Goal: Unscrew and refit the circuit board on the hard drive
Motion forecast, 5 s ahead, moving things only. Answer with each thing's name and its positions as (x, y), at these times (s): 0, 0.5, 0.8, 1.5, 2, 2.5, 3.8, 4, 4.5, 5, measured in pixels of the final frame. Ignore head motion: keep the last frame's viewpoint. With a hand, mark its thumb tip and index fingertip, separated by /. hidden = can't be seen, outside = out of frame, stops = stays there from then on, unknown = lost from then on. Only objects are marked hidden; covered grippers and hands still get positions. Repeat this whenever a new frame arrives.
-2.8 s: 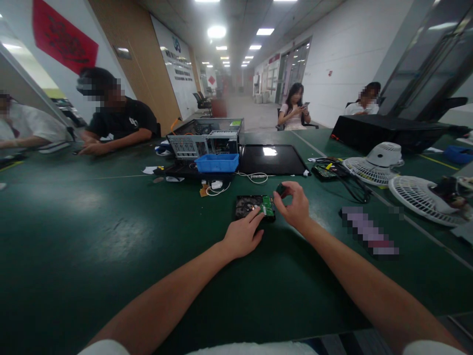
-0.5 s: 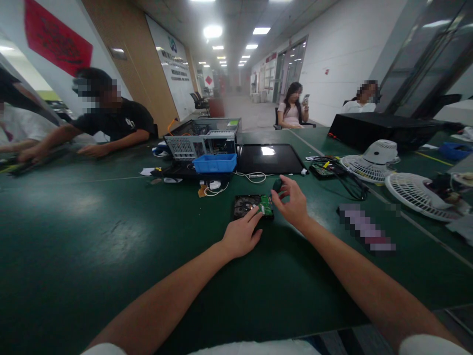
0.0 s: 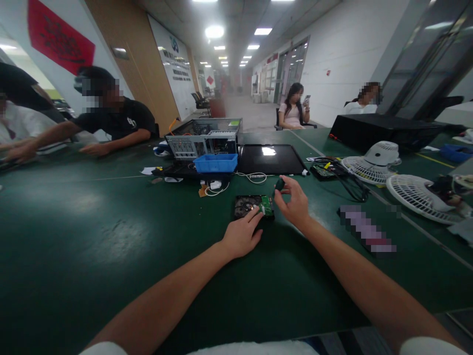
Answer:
left hand: (263, 230)/(265, 212) (262, 230)/(264, 212) (262, 230)/(265, 212) (262, 229)/(265, 212) (259, 226)/(265, 214) (246, 215)/(252, 208) (256, 224)/(260, 213) stops

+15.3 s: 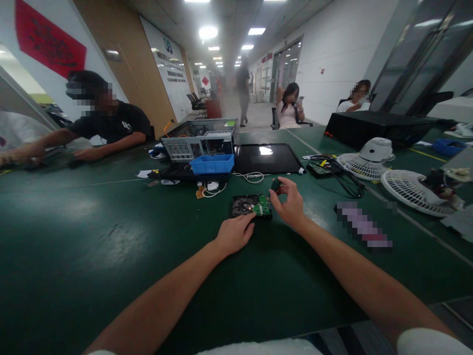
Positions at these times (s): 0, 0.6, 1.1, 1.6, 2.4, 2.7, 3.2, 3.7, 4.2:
green-handled screwdriver: (275, 186) (275, 188) (276, 188) (274, 187) (276, 187) (275, 188) (275, 188) (283, 186) (309, 191)
right hand: (271, 192)/(279, 178) (272, 193)/(279, 179) (273, 193)/(279, 180) (274, 193)/(278, 179) (274, 193)/(279, 180) (272, 193)/(279, 180) (273, 193)/(280, 179) (282, 189)/(280, 177) (313, 195)/(318, 192)

